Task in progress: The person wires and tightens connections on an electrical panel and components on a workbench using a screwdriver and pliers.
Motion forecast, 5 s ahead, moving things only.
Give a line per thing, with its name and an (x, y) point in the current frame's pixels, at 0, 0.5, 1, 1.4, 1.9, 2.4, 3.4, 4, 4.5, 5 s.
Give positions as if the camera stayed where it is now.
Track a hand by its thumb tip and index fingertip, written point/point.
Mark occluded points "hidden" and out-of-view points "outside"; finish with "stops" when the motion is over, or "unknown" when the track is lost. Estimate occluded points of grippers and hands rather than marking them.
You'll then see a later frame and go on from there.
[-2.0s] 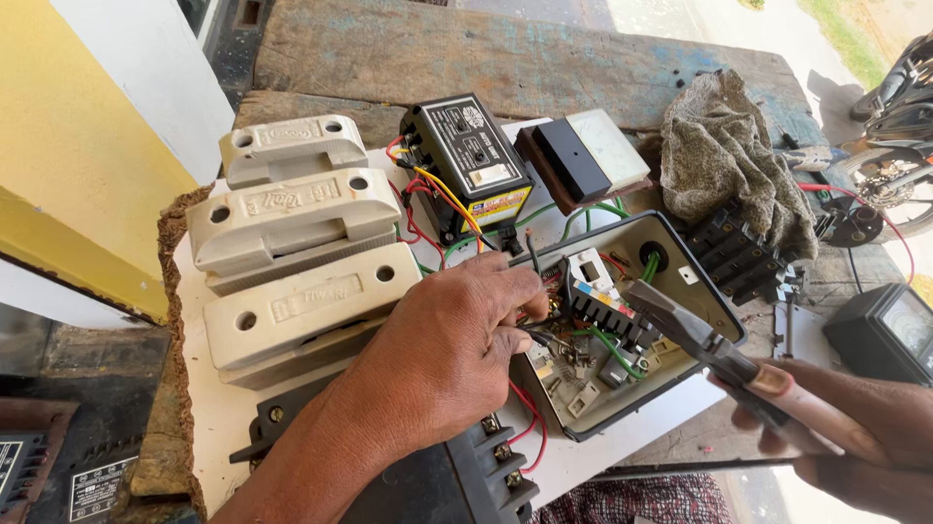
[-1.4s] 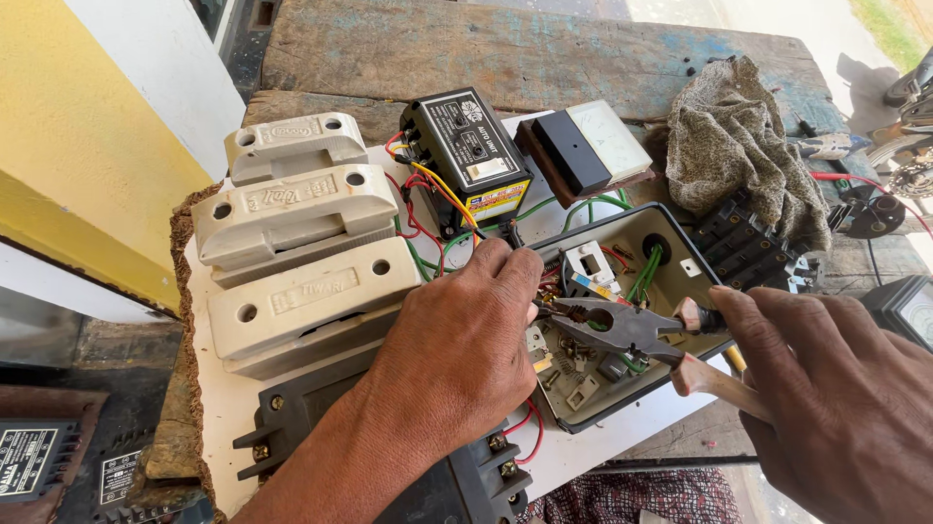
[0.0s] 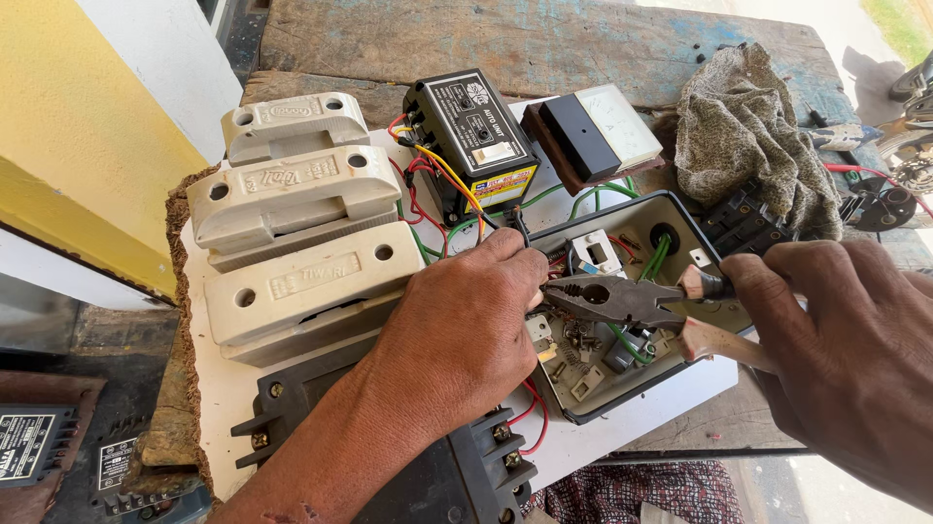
pliers with pink handles: (691, 313) (767, 354) (688, 311) (694, 358) (690, 304) (712, 368) (693, 360) (695, 315) (708, 372) (716, 349)
black wire: (542, 293) (539, 302) (535, 312) (533, 320) hidden hidden (531, 323) (533, 321) (535, 319) (511, 314)
left hand: (523, 311)/(536, 289) (516, 323)/(532, 297) (510, 314)/(521, 292) (515, 307)/(530, 288) (509, 316)/(523, 292) (519, 303)/(537, 289) (506, 320)/(524, 307) (517, 313)/(527, 305) (515, 301)/(538, 278) (456, 245)/(448, 189)
right hand: (741, 363)/(736, 268) (793, 451)/(722, 378) (739, 355)/(731, 252) (749, 426)/(699, 354) (730, 351)/(723, 247) (765, 424)/(697, 375) (753, 438)/(718, 376) (749, 364)/(733, 260) (792, 429)/(718, 415) (735, 406)/(709, 356)

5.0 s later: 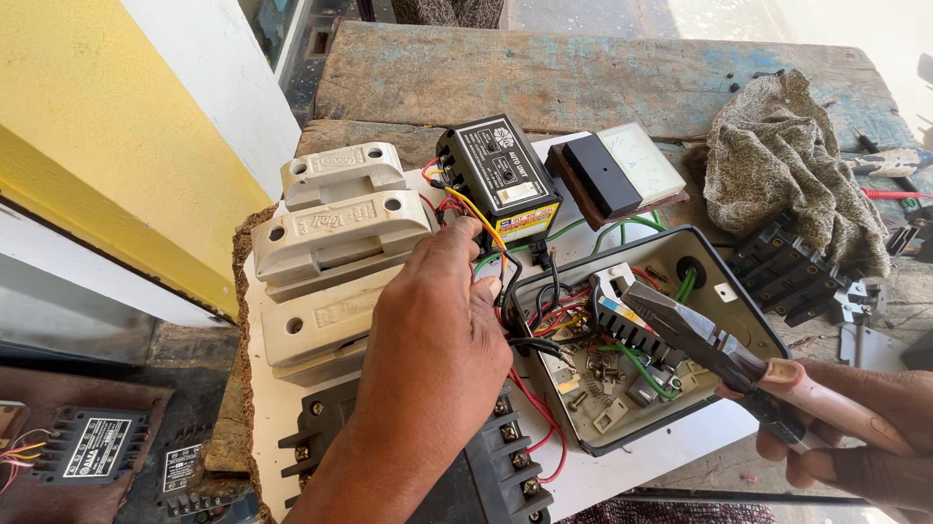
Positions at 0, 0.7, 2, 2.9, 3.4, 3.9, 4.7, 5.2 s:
pliers with pink handles: (761, 384) (761, 387) (758, 383) (775, 370) (763, 431) (784, 372) (810, 382) (785, 374)
black wire: (536, 345) (564, 366) (600, 322) (608, 324) (599, 335) (607, 327) (612, 329) (614, 329)
left hand: (486, 279)/(479, 228) (545, 354)/(579, 346) (592, 339)/(579, 332) (589, 339)/(598, 323) (587, 341)/(586, 331) (586, 341)/(588, 326) (584, 348)/(595, 322) (586, 349)/(595, 322)
right hand: (782, 447)/(754, 392) (791, 446)/(751, 376) (791, 442)/(767, 359) (805, 409)/(807, 315) (823, 489)/(764, 418) (832, 407)/(820, 314) (858, 448)/(840, 332) (841, 404)/(827, 324)

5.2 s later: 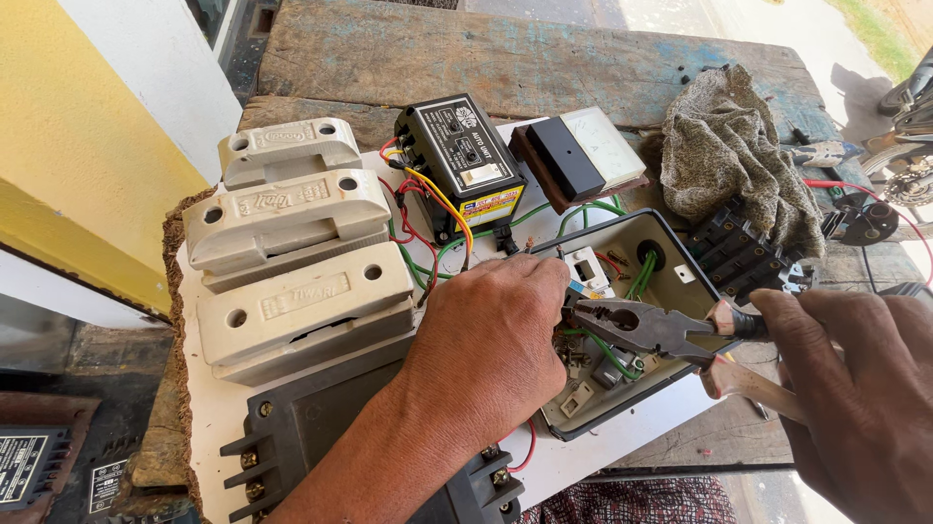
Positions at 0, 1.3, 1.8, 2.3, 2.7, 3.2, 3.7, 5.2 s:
pliers with pink handles: (725, 349) (742, 399) (764, 351) (738, 398) (851, 360) (819, 337) (791, 333) (791, 333)
black wire: (567, 311) (570, 318) (572, 314) (565, 313) (543, 321) (516, 331) (488, 341) (475, 355)
left hand: (539, 333)/(548, 305) (540, 334)/(550, 315) (535, 335)/(545, 313) (536, 326)/(545, 313) (549, 338)/(532, 320) (506, 304)/(498, 303) (467, 317)/(454, 337) (456, 382)/(461, 366)
right hand: (773, 375)/(762, 300) (753, 466)/(714, 385) (764, 404)/(764, 303) (776, 466)/(719, 420) (820, 391)/(787, 378) (757, 411)/(768, 372) (720, 341)/(715, 286) (720, 296)/(744, 289)

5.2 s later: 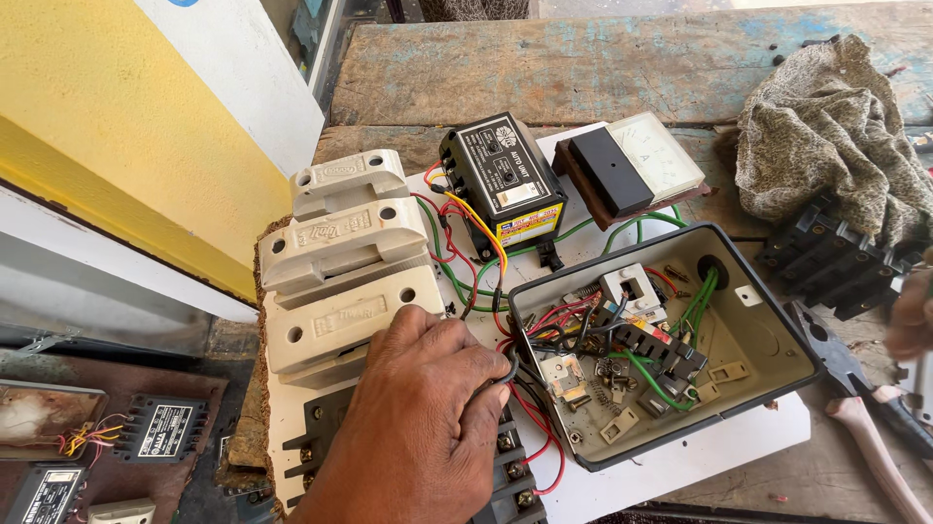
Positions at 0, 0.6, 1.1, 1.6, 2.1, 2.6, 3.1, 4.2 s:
green-handled screwdriver: hidden (678, 373) (590, 388) (611, 309) (731, 294) (716, 316) (705, 320) (573, 372)
black wire: (510, 371) (522, 373) (508, 350) (531, 334) (547, 369) (545, 370) (544, 360) hidden
left hand: (489, 397)/(497, 381) (487, 411)/(512, 386) (486, 368)/(484, 355) (503, 363)/(489, 315) (535, 427)/(522, 392) (515, 441)/(519, 404) (506, 417)/(528, 399) (507, 342)/(502, 341)
right hand: (823, 311)/(858, 304) (647, 401)/(664, 371) (585, 417)/(576, 373) (598, 340)/(621, 345) (698, 330)/(688, 313) (689, 354)/(689, 347) (678, 357)/(679, 351) (551, 424)/(598, 340)

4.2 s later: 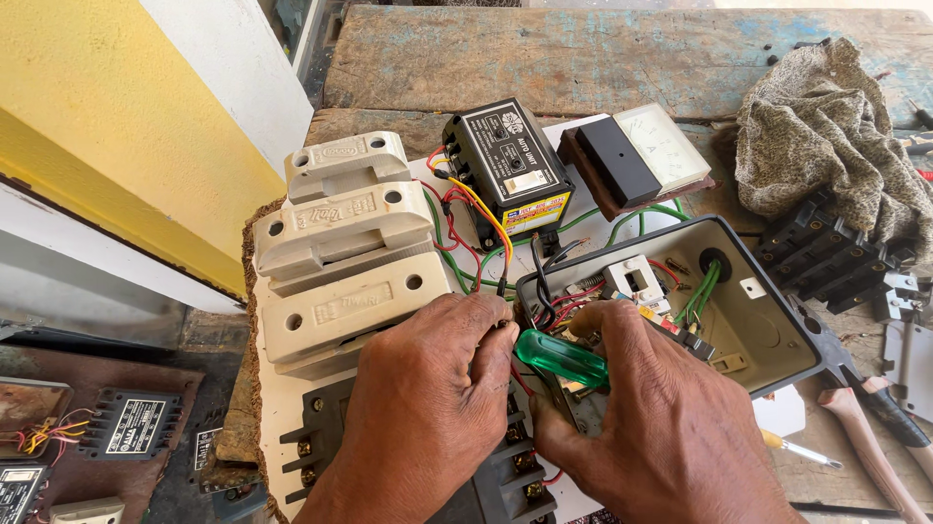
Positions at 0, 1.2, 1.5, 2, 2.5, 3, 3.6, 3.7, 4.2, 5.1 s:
green-handled screwdriver: (569, 360) (655, 372) (608, 384) (594, 356) (587, 363) (568, 379) (568, 367) (565, 370) (555, 384) (541, 398)
black wire: hidden (534, 368) (526, 374) (521, 393) (516, 411) (509, 391) hidden hidden hidden hidden
left hand: (506, 328)/(500, 326) (513, 366)/(522, 333) (521, 385)/(528, 352) (522, 409)/(540, 377) (523, 418)/(532, 374) (526, 402)/(519, 376) (531, 428)/(523, 420) (531, 447)/(523, 423) (526, 445)/(519, 427) (465, 436)/(472, 393)
right hand: (546, 412)/(593, 328) (593, 378)/(587, 334) (573, 408)/(570, 356) (572, 380)/(583, 359) (576, 393)/(573, 348) (545, 418)/(532, 347) (537, 412)/(513, 347) (533, 408)/(512, 331) (550, 432)/(525, 358) (531, 435)/(499, 337)

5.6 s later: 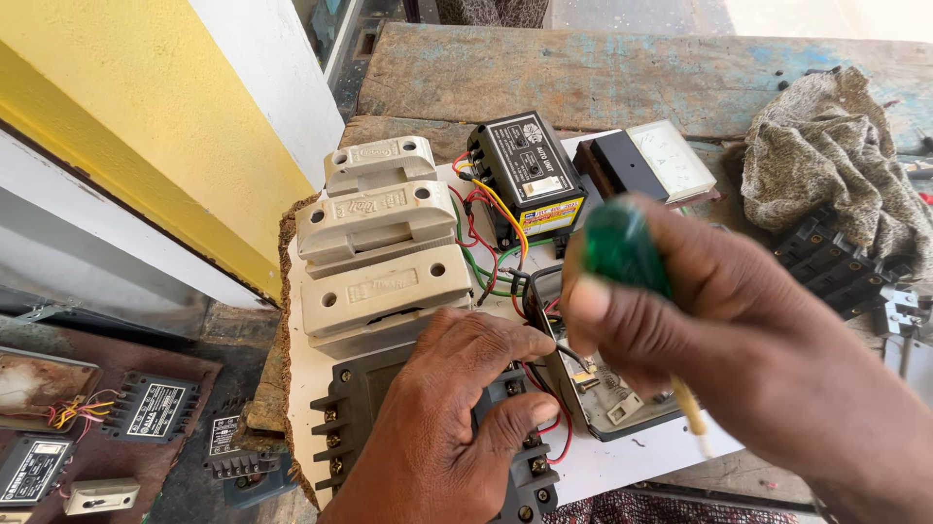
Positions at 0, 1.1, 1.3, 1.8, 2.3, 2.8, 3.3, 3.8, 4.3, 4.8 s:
green-handled screwdriver: (641, 291) (610, 320) (604, 355) (532, 405) (608, 369) (587, 361) (567, 354) (528, 377) (564, 441) (517, 407)
left hand: (549, 401)/(541, 353) (552, 403)/(563, 364) (562, 408)/(574, 392) (566, 402)/(575, 371) (552, 404)/(570, 389) (576, 394)/(605, 368) (550, 379)/(567, 373) (574, 376)/(569, 360) (577, 403)/(577, 411) (556, 399)/(560, 386)
right hand: (569, 288)/(585, 309) (641, 217)/(593, 358) (658, 275)/(617, 419) (541, 251)/(501, 352) (637, 197)/(555, 346) (601, 238)/(531, 406) (647, 245)/(556, 345) (570, 166)/(501, 306) (542, 291)/(552, 481) (561, 310)/(536, 398)

